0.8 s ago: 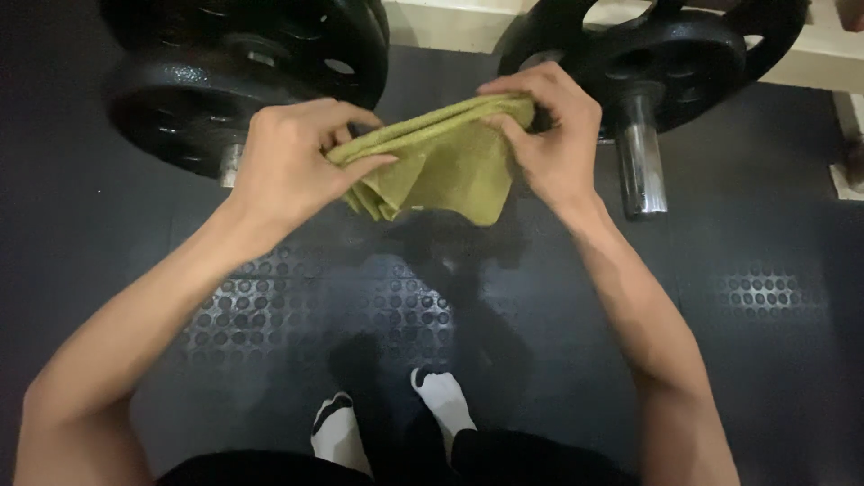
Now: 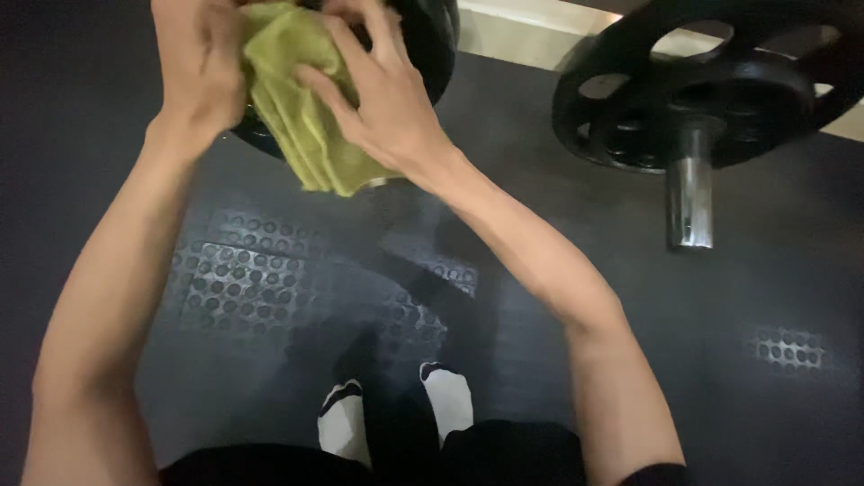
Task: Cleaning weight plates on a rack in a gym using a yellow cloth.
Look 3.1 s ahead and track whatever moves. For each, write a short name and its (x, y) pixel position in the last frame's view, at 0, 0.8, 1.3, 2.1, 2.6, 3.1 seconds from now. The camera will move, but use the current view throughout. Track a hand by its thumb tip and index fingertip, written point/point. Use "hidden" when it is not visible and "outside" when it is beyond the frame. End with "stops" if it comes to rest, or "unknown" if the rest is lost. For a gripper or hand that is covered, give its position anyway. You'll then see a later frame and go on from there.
yellow cloth: (308, 101) (366, 129) (313, 98) (380, 143) (362, 129) (301, 97)
left hand: (241, 9)/(259, 6) (234, 39)/(236, 50) (212, 53)/(238, 51) (281, 44)/(280, 40) (269, 40)/(273, 25) (279, 61)/(272, 14)
right hand: (299, 82)/(319, 14) (359, 124)/(387, 84) (277, 86)/(299, 7) (411, 152)/(434, 81) (374, 126)/(394, 81) (303, 96)/(318, 16)

